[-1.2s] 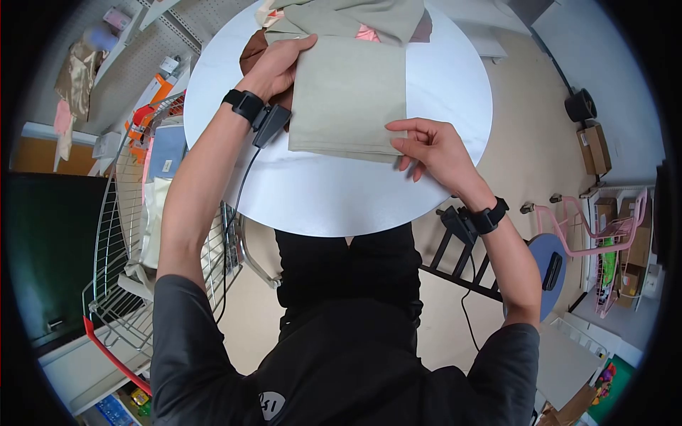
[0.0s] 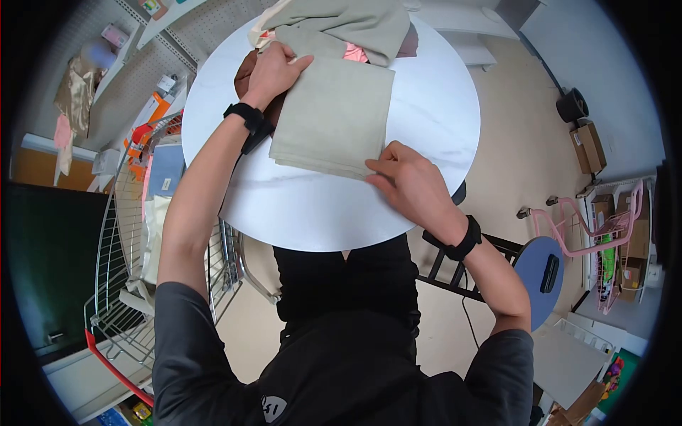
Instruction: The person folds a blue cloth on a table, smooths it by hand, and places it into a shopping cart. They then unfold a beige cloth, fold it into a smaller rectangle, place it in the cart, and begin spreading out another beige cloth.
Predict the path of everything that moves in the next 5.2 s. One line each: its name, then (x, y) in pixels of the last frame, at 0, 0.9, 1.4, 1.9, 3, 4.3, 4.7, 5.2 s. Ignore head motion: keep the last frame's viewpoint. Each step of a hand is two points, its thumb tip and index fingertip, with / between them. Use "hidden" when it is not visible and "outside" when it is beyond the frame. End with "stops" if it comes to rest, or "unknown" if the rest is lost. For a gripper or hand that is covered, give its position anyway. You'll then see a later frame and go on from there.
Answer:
folded gray-beige cloth: (334, 115) (364, 188) (387, 174) (392, 148) (393, 171) (154, 171) (162, 166) (166, 170)
left hand: (309, 58)/(289, 57) (272, 223)/(268, 215) (365, 203)/(374, 151) (344, 201)/(338, 140) (334, 172)/(331, 166) (136, 172)/(129, 167) (187, 173)/(178, 160) (170, 104)/(166, 97)
right hand: (374, 182)/(373, 163) (439, 166)/(419, 144) (360, 209)/(385, 154) (372, 200)/(392, 150) (438, 143)/(444, 126) (433, 142)/(436, 127) stops

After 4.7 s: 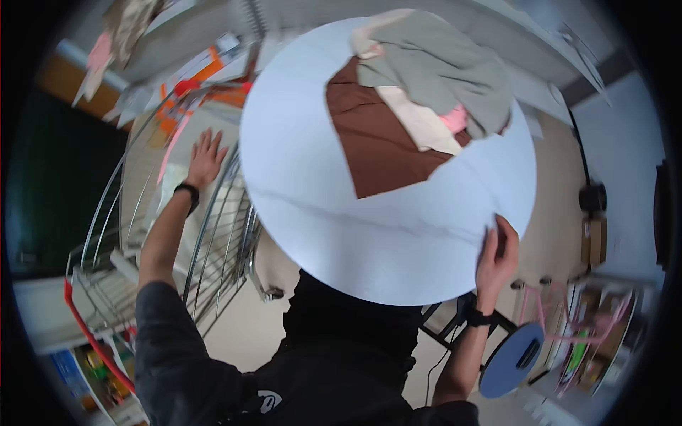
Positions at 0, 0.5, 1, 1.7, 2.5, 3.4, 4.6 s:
loose gray-beige cloth: (442, 69) (442, 69) (458, 71) (495, 171) (489, 191) (538, 94) (422, 220)
left hand: (225, 151)/(219, 132) (238, 74)/(234, 63) (421, 96)/(442, 83) (461, 273)/(487, 267) (438, 143)/(486, 149) unknown
right hand: (495, 232)/(500, 219) (498, 233)/(505, 224) (502, 240)/(511, 230) (476, 262)/(505, 224) (556, 284)/(554, 264) unknown

